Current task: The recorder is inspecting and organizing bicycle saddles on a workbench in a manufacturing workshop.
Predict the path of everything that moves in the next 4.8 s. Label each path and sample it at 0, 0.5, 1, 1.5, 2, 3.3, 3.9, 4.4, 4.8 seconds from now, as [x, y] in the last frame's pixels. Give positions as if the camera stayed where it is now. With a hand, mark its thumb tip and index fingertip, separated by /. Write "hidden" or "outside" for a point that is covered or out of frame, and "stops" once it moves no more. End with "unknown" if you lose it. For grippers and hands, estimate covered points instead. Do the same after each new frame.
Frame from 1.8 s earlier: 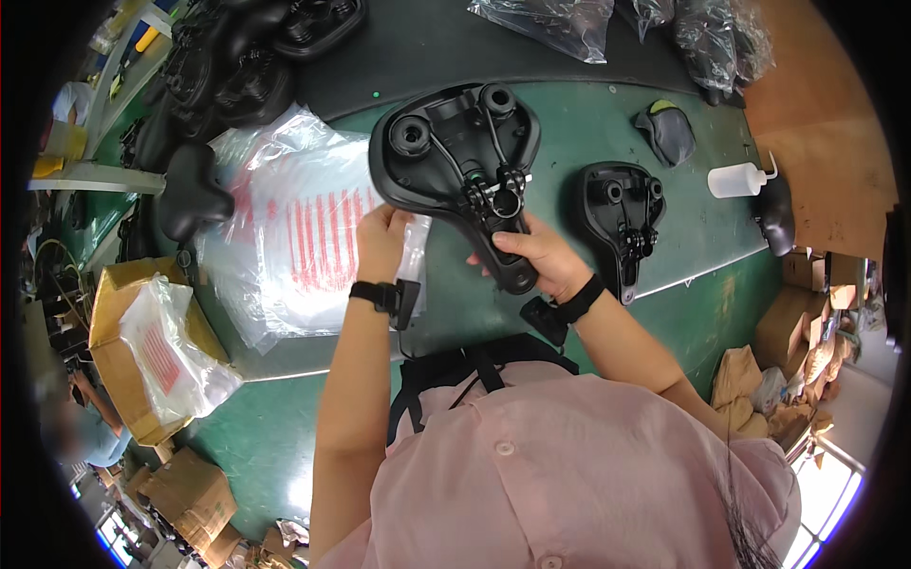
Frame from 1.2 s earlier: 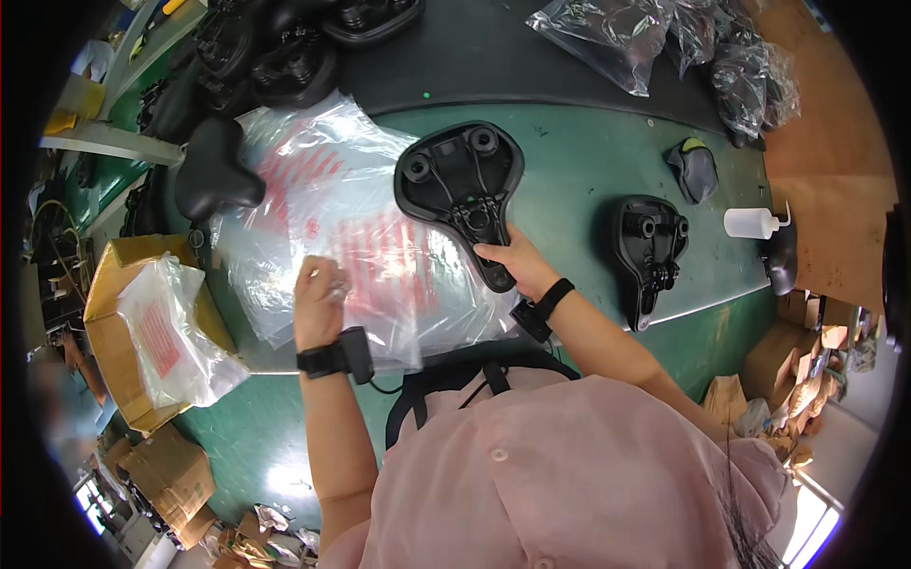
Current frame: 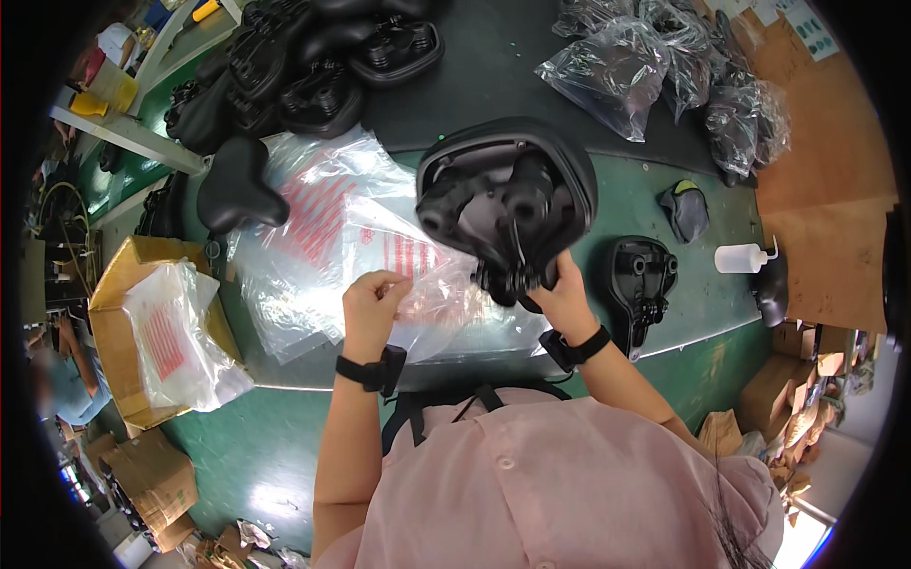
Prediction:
black bicycle saddle: [505, 206] [448, 295] [460, 280] [403, 288] [467, 181] hidden hidden hidden hidden
black bicycle saddle: [238, 189] [238, 189] [238, 189] [238, 189] [238, 189] [458, 235] [522, 240] [532, 228] [475, 227]
clear plastic bag with red print: [434, 292] [444, 267] [417, 292] [409, 291] [464, 190] hidden hidden hidden hidden
clear plastic bag with red print: hidden hidden hidden hidden hidden [398, 269] [398, 269] [372, 267] [371, 268]
left hand: [407, 289]/[404, 276] [364, 264]/[368, 259] [357, 327]/[352, 328] [438, 344]/[450, 326] [549, 347]/[568, 305] [353, 243]/[345, 214] [390, 263]/[377, 237] [455, 267]/[449, 266] [436, 292]/[427, 296]
right hand: [516, 281]/[533, 235] [512, 327]/[506, 293] [504, 331]/[505, 295] [467, 328]/[466, 292] [508, 224]/[511, 223] [533, 319]/[522, 294] [536, 313]/[564, 271] [550, 275]/[538, 268] [501, 287]/[486, 277]

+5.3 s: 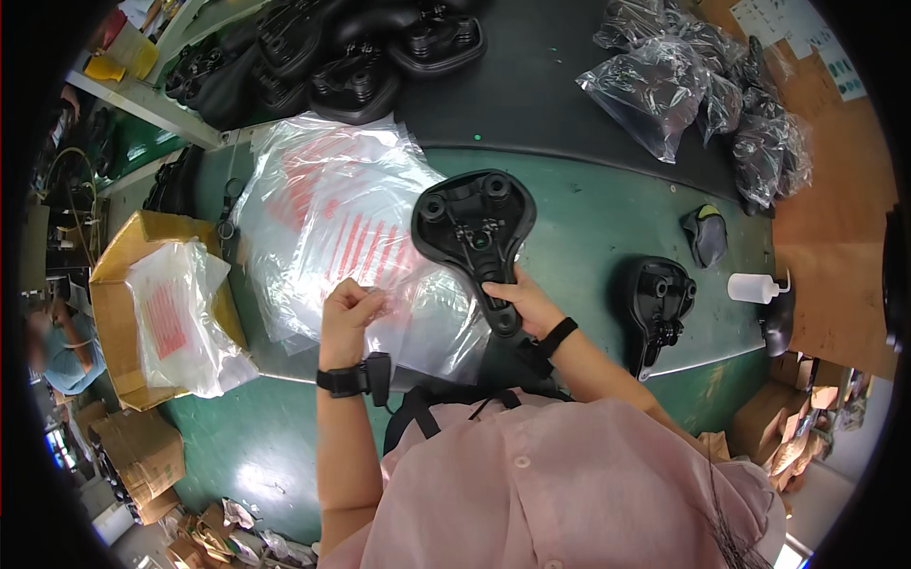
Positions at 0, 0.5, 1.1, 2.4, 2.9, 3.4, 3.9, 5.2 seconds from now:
black bicycle saddle: [475, 235] [443, 251] [487, 258] [457, 202] hidden hidden hidden hidden
black bicycle saddle: outside outside outside outside outside [503, 2] [585, 263] [482, 224]
clear plastic bag with red print: [391, 277] [407, 291] [427, 325] [429, 178] hidden hidden hidden hidden
clear plastic bag with red print: hidden hidden hidden [417, 282] [417, 282] [417, 282] [374, 253] [378, 292]
left hand: [385, 298]/[379, 302] [448, 324]/[436, 325] [397, 309]/[398, 310] [580, 341]/[582, 329] [412, 332]/[408, 295] [361, 289]/[359, 252] [484, 290]/[475, 266] [336, 288]/[332, 290]
right hand: [485, 286]/[484, 266] [468, 313]/[457, 292] [505, 321]/[512, 278] [499, 262]/[515, 218] outside [525, 38]/[537, 24] [589, 301]/[562, 294] [487, 289]/[488, 256]

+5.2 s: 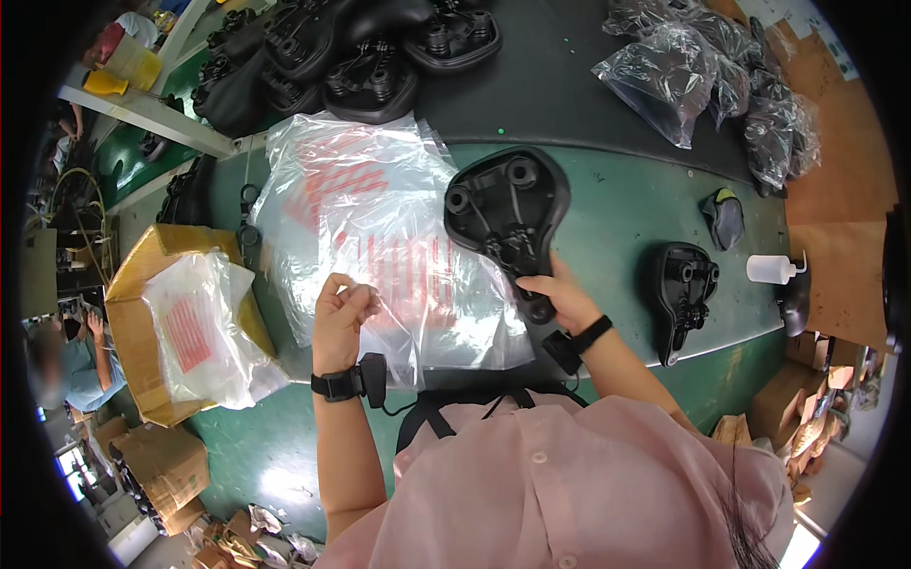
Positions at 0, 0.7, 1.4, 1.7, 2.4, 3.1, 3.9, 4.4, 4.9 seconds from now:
black bicycle saddle: [510, 216] [483, 240] [505, 224] [483, 259] [467, 252] hidden hidden hidden hidden
black bicycle saddle: [387, 17] [387, 17] [387, 17] [387, 17] [387, 17] [387, 17] [412, 13] [569, 267] [596, 318]
clear plastic bag with red print: [413, 292] [415, 313] [426, 317] [456, 327] [475, 275] hidden hidden hidden hidden
left hand: [367, 290]/[364, 293] [444, 317]/[433, 321] [328, 320]/[329, 317] [381, 310]/[388, 308] [515, 397]/[541, 379] [428, 317]/[419, 276] [421, 311]/[417, 273] [503, 288]/[499, 239] [478, 288]/[545, 269]
right hand: [520, 282]/[517, 249] [502, 307]/[491, 283] [513, 285]/[514, 254] [517, 319]/[518, 272] [501, 327]/[496, 297] [460, 13]/outside [490, 63]/[454, 8] [616, 326]/[615, 279] [637, 365]/[584, 371]

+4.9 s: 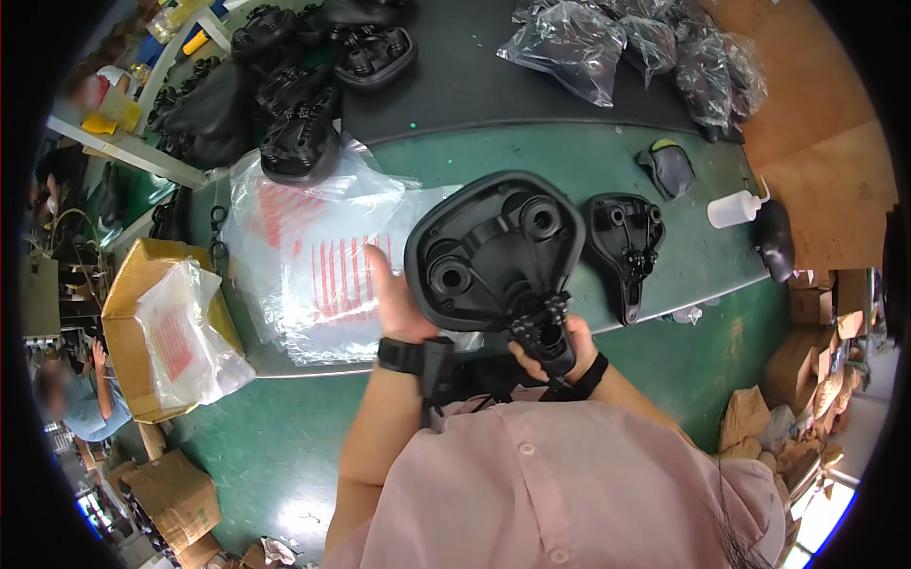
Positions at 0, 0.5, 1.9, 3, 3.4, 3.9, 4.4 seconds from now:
black bicycle saddle: [498, 263] [544, 251] [455, 183] [389, 254] [474, 38] hidden hidden
black bicycle saddle: [376, 57] [376, 57] [376, 57] [376, 57] [376, 57] [365, 65] [440, 192]
clear plastic bag with red print: [356, 277] [367, 273] [402, 300] [390, 261] [481, 68] hidden hidden
left hand: [376, 248]/[436, 223] [458, 275]/[448, 263] [324, 286]/[333, 285] [528, 266]/[535, 250] [392, 273]/[396, 260] [375, 295]/[378, 287] [388, 208]/[371, 135]
right hand: [570, 314]/[513, 329] [578, 292]/[547, 291] [466, 254]/[477, 210] [441, 286]/[444, 248] [505, 77]/[513, 64] [396, 49]/[409, 41] [446, 193]/[424, 178]

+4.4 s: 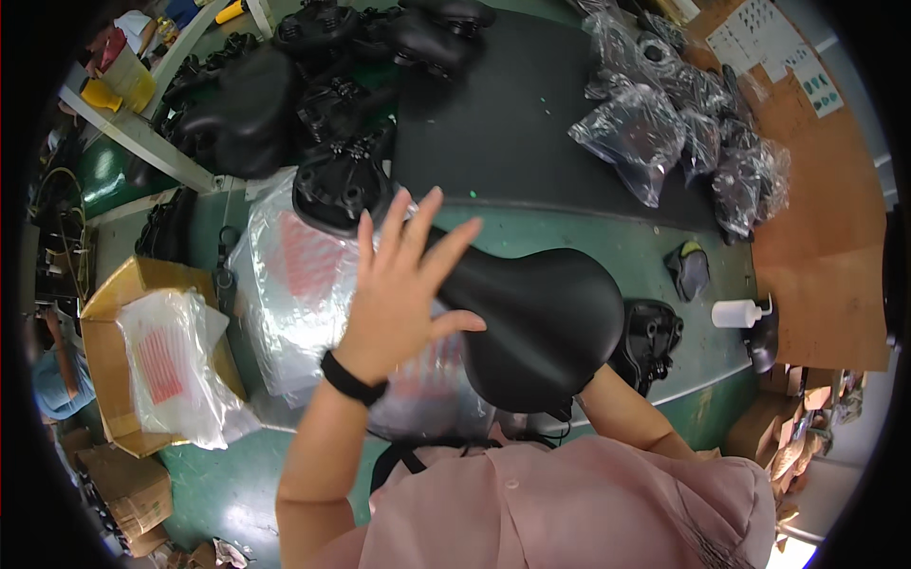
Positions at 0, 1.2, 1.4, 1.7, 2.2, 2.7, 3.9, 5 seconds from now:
black bicycle saddle: [530, 316] [570, 333] [568, 340] [583, 337] [490, 310] [518, 325] [512, 245] hidden
black bicycle saddle: [342, 185] [342, 185] [342, 185] [342, 185] [342, 185] [342, 185] [342, 185] [413, 259]
clear plastic bag with red print: [427, 377] [427, 377] [408, 346] [422, 351] [436, 371] [453, 396] [520, 261] hidden
left hand: [475, 325]/[474, 244] [415, 335]/[391, 304] [476, 351]/[453, 339] [475, 350]/[474, 351] [448, 365]/[432, 375] [399, 360]/[407, 362] [499, 372]/[505, 349] [295, 287]/[291, 252]
right hand: [524, 307]/[498, 281] [590, 345]/[569, 336] [577, 369]/[556, 365] [582, 382]/[565, 371] [502, 365]/[496, 338] [531, 380]/[540, 340] [550, 297]/[559, 255] [476, 324]/[455, 305]

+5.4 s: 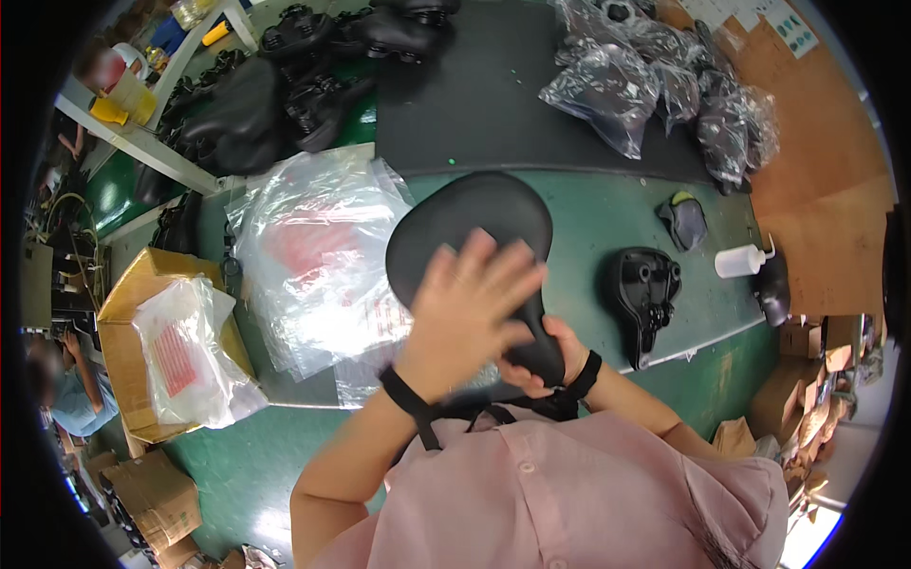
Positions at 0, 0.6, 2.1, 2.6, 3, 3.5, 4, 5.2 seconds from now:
black bicycle saddle: [477, 256] [567, 277] [450, 276] [469, 256] [504, 248] [471, 270] [507, 255] [478, 311]
clear plastic bag with red print: [384, 363] [441, 316] [418, 353] [424, 345] [417, 333] [455, 355] [456, 340] [470, 304]
left hand: [519, 332]/[536, 275] [431, 321]/[426, 286] [461, 340]/[452, 342] [421, 335]/[411, 341] [348, 324]/[361, 324] [445, 330]/[449, 330] [391, 323]/[390, 327] [421, 365]/[435, 350]
right hand: [555, 312]/[507, 347] [576, 341]/[600, 307] [482, 330]/[477, 306] [493, 307]/[490, 288] [526, 313]/[546, 279] [510, 345]/[505, 310] [525, 303]/[520, 291] [523, 358]/[519, 331]

